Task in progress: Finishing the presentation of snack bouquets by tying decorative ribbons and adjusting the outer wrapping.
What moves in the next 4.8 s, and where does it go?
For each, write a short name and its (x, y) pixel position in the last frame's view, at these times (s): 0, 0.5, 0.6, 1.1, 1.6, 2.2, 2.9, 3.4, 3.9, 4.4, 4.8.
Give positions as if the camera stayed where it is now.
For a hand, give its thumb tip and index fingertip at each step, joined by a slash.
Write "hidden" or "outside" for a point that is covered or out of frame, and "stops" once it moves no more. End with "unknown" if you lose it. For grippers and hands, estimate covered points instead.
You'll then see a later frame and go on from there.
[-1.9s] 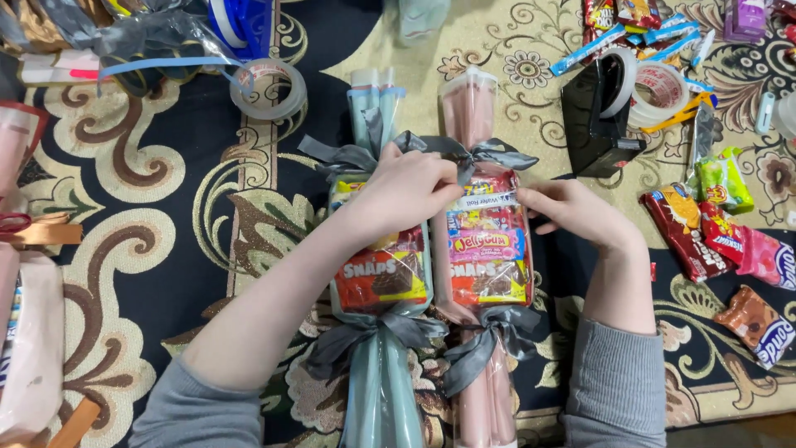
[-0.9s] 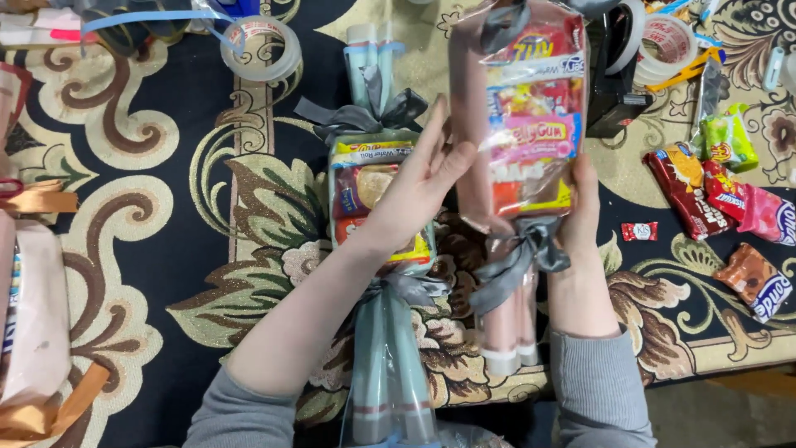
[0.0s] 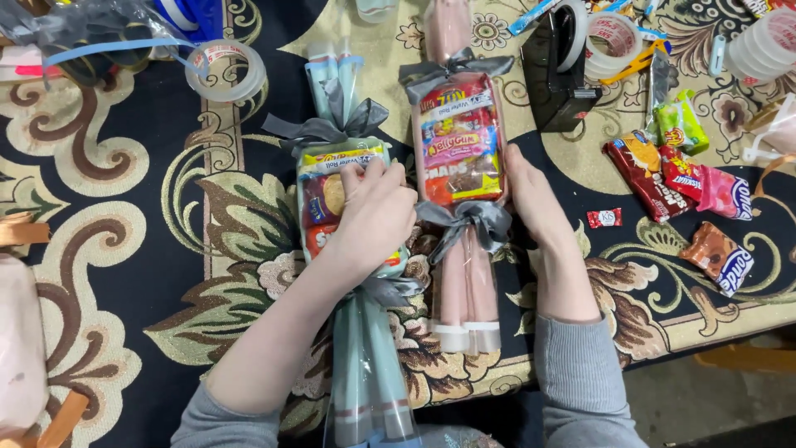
grey satin ribbon: (468, 215) (464, 219) (464, 222) (473, 217) (470, 217) (470, 225) (485, 230) (452, 227) (463, 230) (461, 227) (460, 224)
left hand: (410, 208)/(404, 209) (404, 180)/(415, 169) (398, 184)/(413, 164) (437, 224)/(438, 216) (462, 248)/(449, 258) (441, 232)/(444, 237) (466, 238)/(472, 228) (354, 150)/(340, 169) (454, 246)/(436, 241) (428, 220)/(434, 217) (396, 219)/(393, 224)
right hand: (503, 140)/(487, 160) (538, 192)/(543, 120) (545, 180)/(536, 159) (505, 229)/(502, 226) (497, 193)/(498, 187) (747, 210)/(717, 204) (493, 224)/(484, 220) (490, 234)/(489, 230) (488, 242)/(491, 230) (493, 234)/(489, 234) (507, 230)/(506, 233)

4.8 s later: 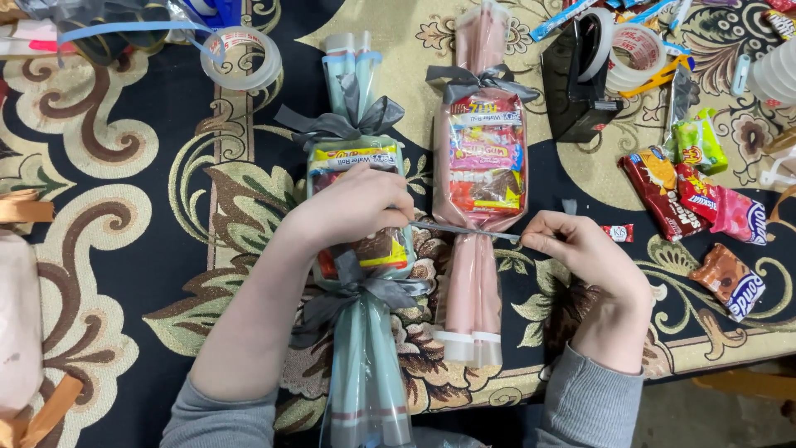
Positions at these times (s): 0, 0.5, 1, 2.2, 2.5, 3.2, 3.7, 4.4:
grey satin ribbon: (473, 231) (478, 235) (498, 219) (498, 217) (497, 216) (484, 211) (488, 212) (484, 224)
left hand: (407, 222)/(404, 227) (457, 222)/(448, 232) (491, 220)/(504, 198) (490, 209)/(493, 225) (487, 225)/(477, 236) (494, 210)/(478, 228) (487, 208)/(485, 232) (489, 224)/(484, 229)
right hand: (520, 240)/(519, 243) (540, 244)/(549, 248) (516, 223)/(514, 209) (503, 203)/(514, 202) (500, 203)/(508, 197) (490, 217)/(490, 203) (500, 212)/(501, 192) (477, 228)/(488, 223)

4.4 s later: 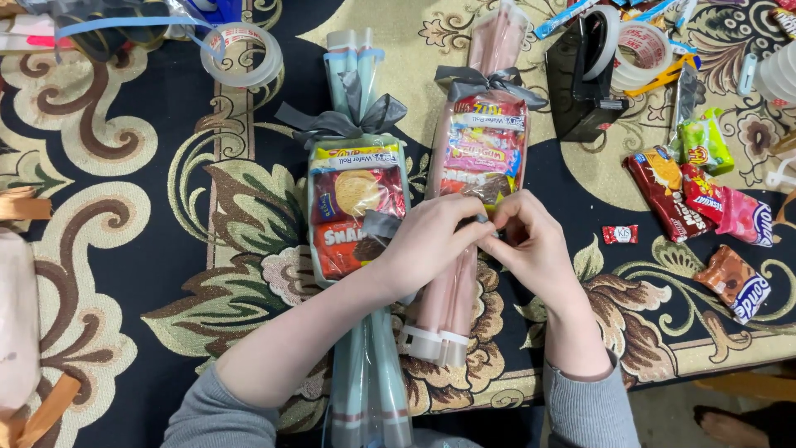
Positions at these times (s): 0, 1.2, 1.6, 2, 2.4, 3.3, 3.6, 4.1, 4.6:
grey satin ribbon: (485, 224) (499, 233) (494, 238) (493, 240) (493, 240) (488, 240) (488, 241) (484, 243) (489, 239)
left hand: (491, 224)/(485, 229) (481, 226)/(468, 224) (432, 224)/(439, 231) (428, 218)/(441, 223) (466, 267)/(457, 285) (441, 218)/(437, 213) (416, 213)/(430, 220) (409, 213)/(425, 220) (479, 222)/(482, 214)
right hand: (478, 228)/(490, 223) (513, 234)/(508, 220) (545, 235)/(542, 240) (548, 238)/(546, 245) (549, 241)/(543, 235) (535, 243)/(546, 264) (543, 247)/(550, 266) (541, 252)/(557, 270) (511, 220)/(512, 211)

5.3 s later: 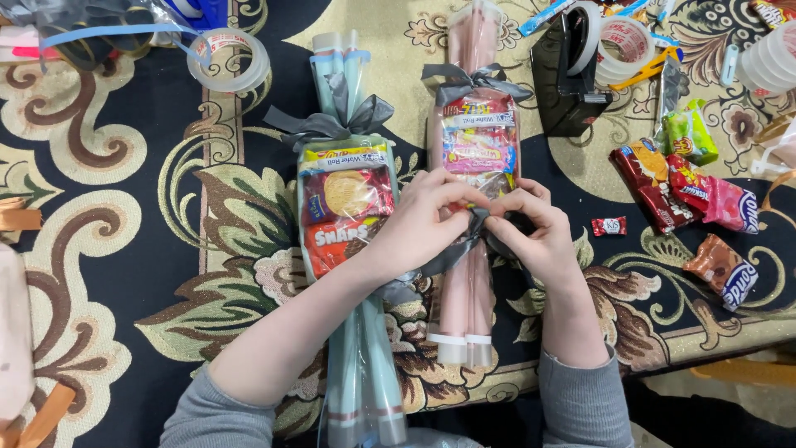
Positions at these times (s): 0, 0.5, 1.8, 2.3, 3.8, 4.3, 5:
pink-wrapped snack bouquet: (475, 159) (475, 159) (475, 159) (475, 159) (475, 163) (473, 189) (476, 191)
grey satin ribbon: (476, 227) (477, 228) (480, 232) (475, 234) (474, 234) (482, 266) (485, 265)
left hand: (465, 214)/(485, 205) (470, 215)/(484, 204) (457, 210)/(456, 213) (430, 225)/(432, 221) (436, 217)/(431, 209) (430, 199)/(431, 194) (257, 116)/(243, 97)
right hand: (488, 219)/(492, 216) (482, 227)/(489, 221) (523, 228)/(524, 215) (535, 241)/(528, 218) (497, 192)/(502, 174) (505, 217)/(506, 198) (517, 176)/(520, 145)

